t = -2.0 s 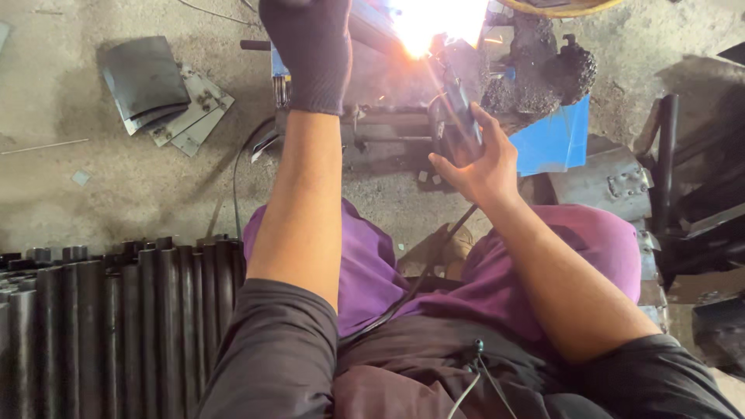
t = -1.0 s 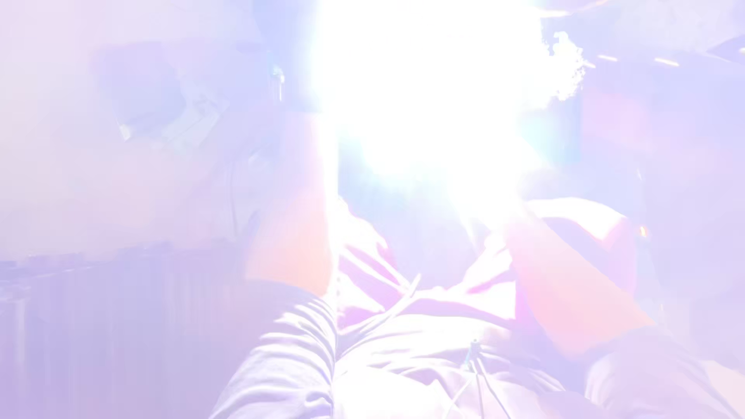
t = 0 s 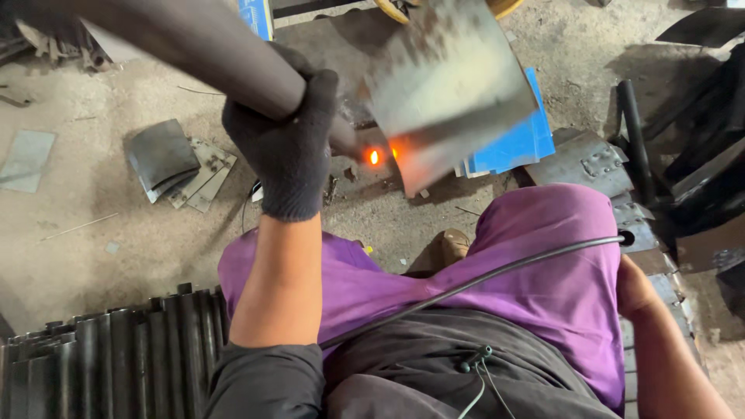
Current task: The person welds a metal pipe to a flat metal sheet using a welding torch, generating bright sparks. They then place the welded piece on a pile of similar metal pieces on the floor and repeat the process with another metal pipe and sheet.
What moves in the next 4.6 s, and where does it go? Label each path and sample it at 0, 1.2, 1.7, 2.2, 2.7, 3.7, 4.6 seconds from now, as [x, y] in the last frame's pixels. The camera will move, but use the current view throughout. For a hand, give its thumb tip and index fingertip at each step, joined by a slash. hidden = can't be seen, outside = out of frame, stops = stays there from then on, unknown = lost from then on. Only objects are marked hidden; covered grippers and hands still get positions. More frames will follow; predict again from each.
metal pipe with welded sheet blade: [338, 126] [385, 204] [383, 200] [382, 196] [386, 198] [383, 191] [378, 194]
welding torch with cable: [627, 239] [639, 250] stops
left hand: [329, 81]/[301, 70] [394, 220]/[396, 224] [390, 218]/[392, 222] [386, 216]/[391, 217] [389, 212]/[392, 207] [410, 239]/[376, 232] [413, 230]/[394, 229]
right hand: [613, 250]/[592, 248] [442, 144]/[467, 93] [442, 138]/[468, 91] [440, 141]/[462, 93] [450, 140]/[474, 94] [481, 160]/[501, 127] [489, 146]/[512, 117]

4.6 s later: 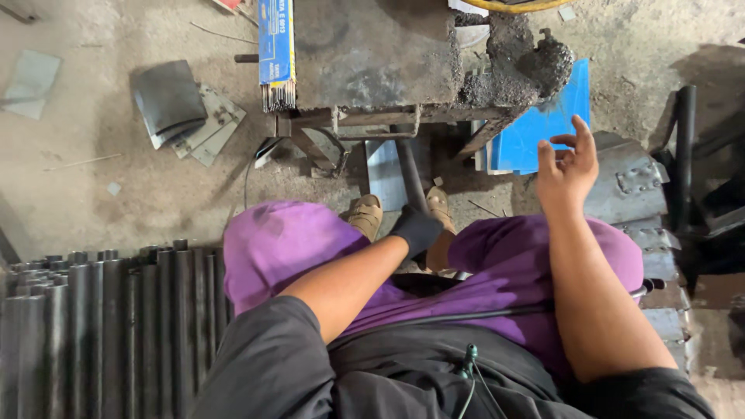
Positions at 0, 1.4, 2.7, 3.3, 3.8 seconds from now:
left hand: [440, 218]/[419, 214] [435, 273]/[461, 246] [350, 156]/[307, 119] [397, 199]/[391, 169] [398, 173]/[398, 165]
right hand: [543, 145]/[575, 118] [544, 142]/[574, 115] [541, 133]/[569, 105] [558, 133]/[586, 108] [592, 149]/[628, 121]

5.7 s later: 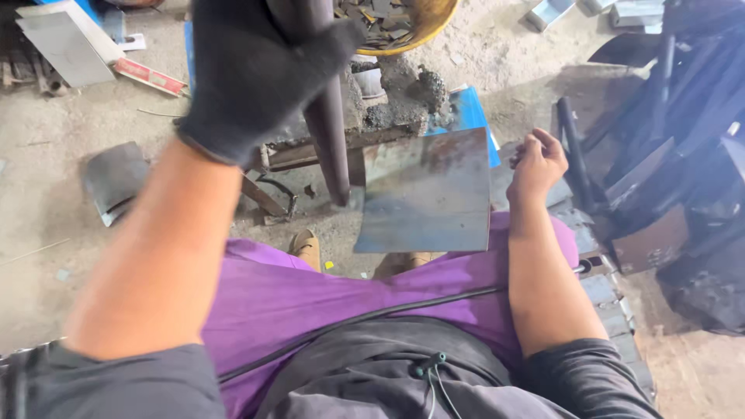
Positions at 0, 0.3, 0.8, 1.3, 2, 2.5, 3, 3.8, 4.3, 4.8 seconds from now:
metal pipe with welded sheet blade: [338, 163] [315, 121] [279, 92] [231, 70] [280, 29] [253, 22] [256, 30] [288, 46] stops
welding torch with cable: [594, 264] [594, 264] [594, 264] [594, 264] [594, 264] [594, 264] [594, 264] [594, 264] [594, 264] [597, 246]
small flat metal piece: hidden hidden hidden hidden hidden hidden hidden [392, 151] [374, 145] [355, 139]
left hand: [349, 50]/[326, 30] [265, 32]/[278, 54] [296, 18]/[301, 19] [238, 45]/outside [269, 77]/[261, 74] [283, 101]/[274, 96] [284, 102]/[275, 99] [366, 160]/[376, 163] [394, 188]/[397, 198] [356, 151]/[357, 150]
right hand: [530, 138]/[532, 132] [529, 137]/[531, 132] [514, 137]/[517, 134] [488, 139]/[488, 128] [410, 26]/[411, 12] [416, 13]/[409, 7] [389, 91]/[388, 80] [399, 153]/[399, 142] [431, 185]/[433, 154] [589, 232]/[571, 242]

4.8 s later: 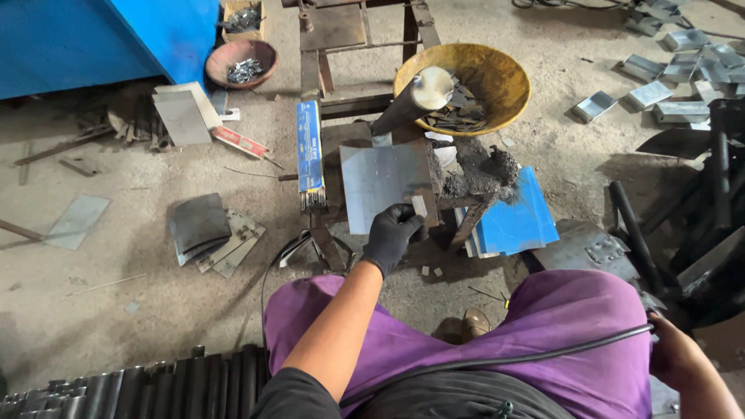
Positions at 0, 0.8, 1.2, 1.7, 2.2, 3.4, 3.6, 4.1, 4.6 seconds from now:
welding torch with cable: [658, 326] [519, 149] [468, 148] [451, 164] [434, 179] [434, 156] [435, 155] [438, 158] [435, 153]
small flat metal piece: [419, 206] [383, 176] [376, 163] [369, 149] [365, 151] [372, 156] [373, 157] hidden hidden
left hand: [420, 216]/[420, 215] [386, 182]/[379, 183] [375, 169]/[369, 167] [376, 160]/[371, 157] [375, 160]/[369, 152] [380, 170]/[373, 164] [381, 172]/[374, 166] stops
right hand: [647, 310]/[628, 320] [556, 146]/[512, 161] [485, 151]/[461, 168] [479, 159]/[453, 157] [461, 164]/[444, 176] [436, 167]/[423, 181] [428, 167]/[417, 182] [423, 170]/[411, 183] [416, 167]/[404, 179]

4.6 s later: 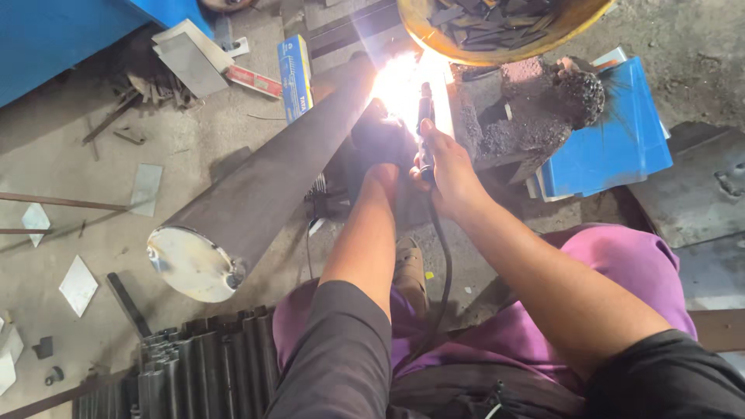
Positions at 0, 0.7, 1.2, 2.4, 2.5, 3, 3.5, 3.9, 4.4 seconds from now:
metal pipe with welded sheet blade: [326, 128] [326, 128] [326, 128] [369, 131] [361, 129] [335, 127] stops
welding torch with cable: [427, 130] [427, 124] [460, 123] [440, 127] [439, 127] [424, 131] [423, 140] [422, 141] [420, 146]
left hand: [406, 115]/[389, 100] [406, 115]/[383, 97] [405, 115]/[376, 95] [389, 135]/[367, 78] [372, 127]/[345, 80] [326, 130]/[297, 99] [332, 129]/[306, 96] [343, 131]/[322, 95] [371, 137]/[360, 95]
right hand: [427, 124]/[417, 137] [433, 117]/[423, 134] [476, 111]/[460, 132] [422, 149]/[433, 126] [417, 151]/[437, 124] [407, 160]/[437, 128] [407, 169]/[428, 135] [406, 174]/[431, 135] [402, 177]/[428, 134]

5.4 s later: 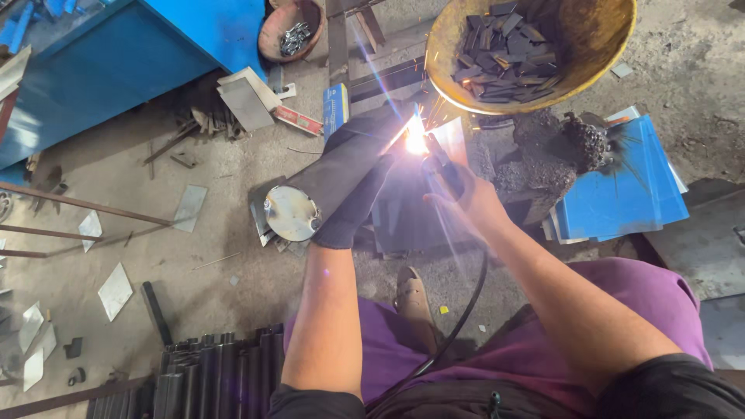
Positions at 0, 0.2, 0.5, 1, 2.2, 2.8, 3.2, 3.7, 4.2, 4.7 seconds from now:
metal pipe with welded sheet blade: [363, 151] [362, 151] [364, 150] [363, 150] [358, 151] [357, 153] [357, 154] [385, 146] [421, 121] [414, 110]
welding torch with cable: [443, 169] [443, 168] [444, 167] [441, 167] [440, 170] [441, 170] [441, 175] [475, 147] [425, 186] [413, 180]
small flat metal piece: hidden hidden hidden hidden hidden hidden hidden [412, 124] [393, 132] hidden
left hand: [394, 159]/[383, 129] [395, 157]/[385, 126] [396, 157]/[388, 121] [388, 158]/[370, 127] [395, 152]/[388, 123] [398, 145]/[394, 129] [391, 157]/[392, 131] [372, 205]/[356, 191] [419, 237]/[420, 244] [421, 241]/[424, 242]
right hand: [426, 199]/[447, 164] [428, 192]/[445, 165] [429, 190]/[448, 162] [427, 198]/[452, 164] [427, 193]/[444, 167] [427, 192]/[443, 168] [428, 188]/[442, 169] [478, 167]/[476, 149] [437, 199]/[424, 177] [425, 189]/[410, 170]

